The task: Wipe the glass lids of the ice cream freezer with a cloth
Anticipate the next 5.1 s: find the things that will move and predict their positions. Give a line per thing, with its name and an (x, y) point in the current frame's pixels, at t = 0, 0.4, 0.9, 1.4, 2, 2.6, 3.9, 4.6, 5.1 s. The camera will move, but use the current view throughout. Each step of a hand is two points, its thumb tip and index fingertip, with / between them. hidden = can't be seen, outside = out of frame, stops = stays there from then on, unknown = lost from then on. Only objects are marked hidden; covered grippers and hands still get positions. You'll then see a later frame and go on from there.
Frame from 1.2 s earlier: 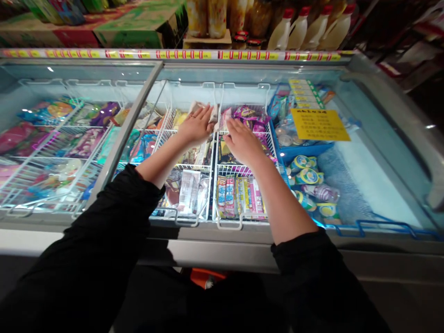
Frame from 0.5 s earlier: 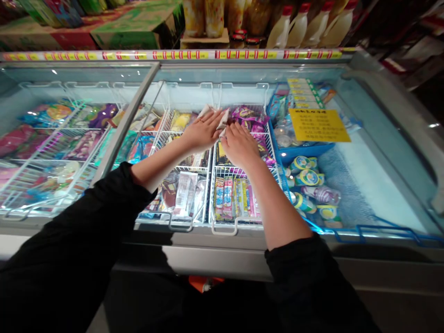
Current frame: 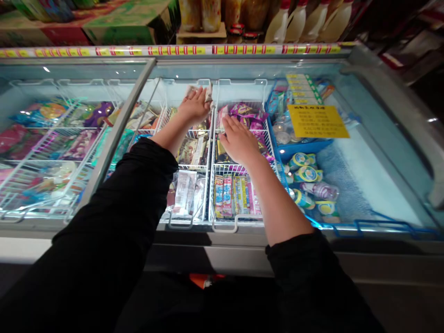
white wiping cloth: (199, 94) (188, 99) (201, 112) (221, 101) (207, 90) (196, 83) (194, 83) (208, 82) (203, 73)
left hand: (210, 103)/(210, 87) (202, 106)/(195, 93) (215, 120)/(212, 106) (230, 107)/(224, 100) (225, 95)/(215, 96) (213, 86)/(204, 79) (204, 90)/(202, 79) (217, 88)/(215, 79) (214, 78)/(214, 70)
right hand: (220, 135)/(219, 115) (223, 133)/(224, 113) (225, 131)/(224, 114) (224, 132)/(224, 114) (227, 130)/(227, 109) (225, 130)/(226, 112) (228, 117)/(229, 104) stops

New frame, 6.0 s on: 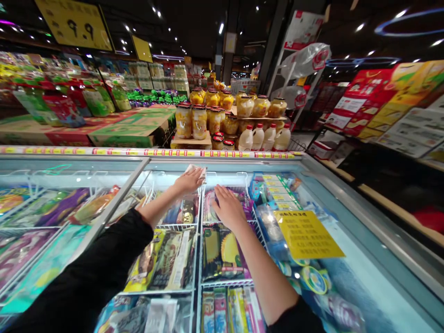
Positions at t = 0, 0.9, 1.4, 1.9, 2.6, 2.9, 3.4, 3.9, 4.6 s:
white wiping cloth: (196, 173) (194, 167) (199, 171) (209, 175) (209, 177) (207, 175) (209, 181) (218, 170) (209, 174)
left hand: (201, 178)/(202, 168) (201, 171)/(201, 164) (206, 177)/(207, 168) (215, 182)/(216, 172) (214, 186)/(215, 175) (213, 182)/(213, 172) (212, 189)/(215, 177) (222, 177)/(223, 168) (213, 177)/(215, 168)
right hand: (213, 199)/(214, 188) (214, 199)/(214, 187) (219, 197)/(224, 184) (219, 196)/(224, 185) (222, 193)/(228, 184) stops

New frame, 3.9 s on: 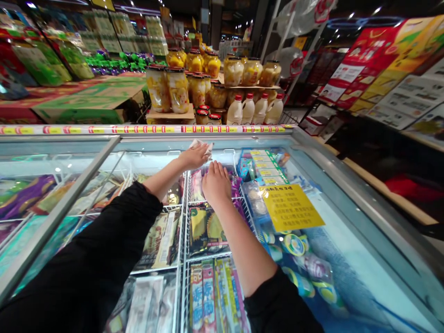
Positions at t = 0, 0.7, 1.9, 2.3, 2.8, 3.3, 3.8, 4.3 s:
white wiping cloth: (201, 148) (192, 152) (180, 176) (178, 174) (203, 196) (191, 178) (185, 191) (194, 236)
left hand: (206, 155)/(207, 145) (196, 156)/(198, 146) (192, 183)/(189, 167) (191, 181)/(189, 166) (210, 208)/(213, 186) (204, 187)/(200, 170) (195, 201)/(195, 181) (205, 254)/(211, 221)
right hand: (207, 174)/(211, 163) (208, 175)/(210, 163) (220, 243)/(215, 216) (227, 244)/(222, 214) (225, 244)/(219, 216) stops

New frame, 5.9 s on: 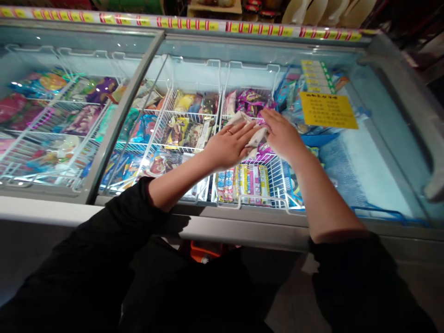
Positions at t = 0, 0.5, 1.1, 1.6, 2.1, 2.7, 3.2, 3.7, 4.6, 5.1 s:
white wiping cloth: (246, 132) (224, 128) (214, 138) (212, 176) (230, 175) (241, 190) (251, 162) (240, 162) (256, 190) (252, 172)
left hand: (249, 149)/(260, 128) (230, 145)/(238, 123) (220, 159)/(231, 134) (207, 190)/(228, 176) (219, 189)/(245, 179) (227, 194)/(253, 204) (239, 174)/(269, 179) (231, 170)/(256, 175) (238, 191)/(267, 203) (237, 185)/(268, 191)
right hand: (261, 126)/(253, 107) (262, 126)/(253, 108) (256, 128)/(247, 108) (260, 127)/(250, 106) (259, 126)/(251, 106) (260, 123)/(254, 104) (259, 121)/(253, 105) (265, 122)/(256, 103) (264, 122)/(258, 106) (263, 125)/(262, 103)

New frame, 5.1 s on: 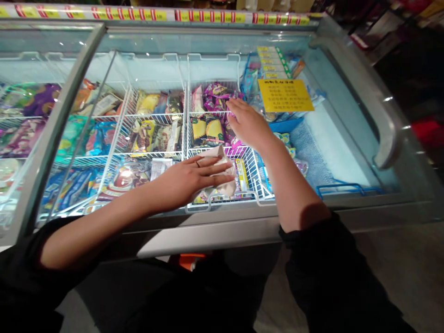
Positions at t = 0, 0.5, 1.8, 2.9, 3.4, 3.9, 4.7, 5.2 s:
white wiping cloth: (218, 169) (185, 144) (176, 124) (217, 130) (203, 131) (188, 124) (213, 118) (201, 123)
left hand: (203, 186)/(235, 186) (186, 165)/(207, 148) (186, 139)/(189, 117) (223, 147)/(230, 122) (212, 144)/(215, 121) (201, 139)/(204, 114) (216, 132)/(223, 110) (209, 136)/(213, 116)
right hand: (226, 119)/(221, 96) (233, 116)/(230, 95) (231, 120)/(226, 101) (231, 123)/(227, 100) (231, 122)/(227, 99) (229, 121)/(226, 101) (230, 122)/(226, 102) (231, 122)/(227, 105)

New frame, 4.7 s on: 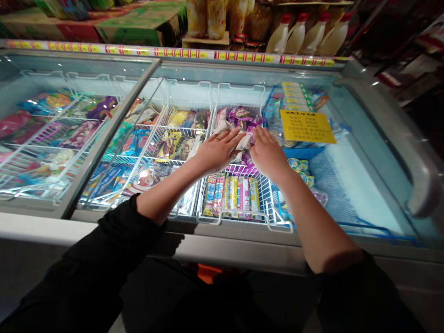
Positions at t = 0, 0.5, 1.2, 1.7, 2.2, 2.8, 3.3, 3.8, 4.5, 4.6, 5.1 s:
white wiping cloth: (234, 139) (224, 142) (224, 133) (209, 122) (218, 112) (231, 104) (239, 108) (218, 108) (232, 107) (239, 100) (225, 101)
left hand: (236, 151)/(245, 133) (229, 154)/(235, 137) (230, 143)/(236, 127) (220, 135)/(223, 120) (226, 123)/(229, 109) (237, 110)/(240, 97) (244, 120)/(248, 106) (227, 116)/(228, 101) (239, 115)/(241, 100) (244, 109)/(246, 96) (236, 107)/(235, 95)
right hand: (250, 144)/(249, 126) (251, 144)/(249, 128) (244, 145)/(243, 133) (243, 146)/(244, 131) (245, 145)/(245, 131) (244, 146)/(245, 131) (244, 146)/(242, 126) (242, 146)/(242, 124) (247, 143)/(247, 122) (248, 142)/(249, 122) (246, 113)/(244, 101)

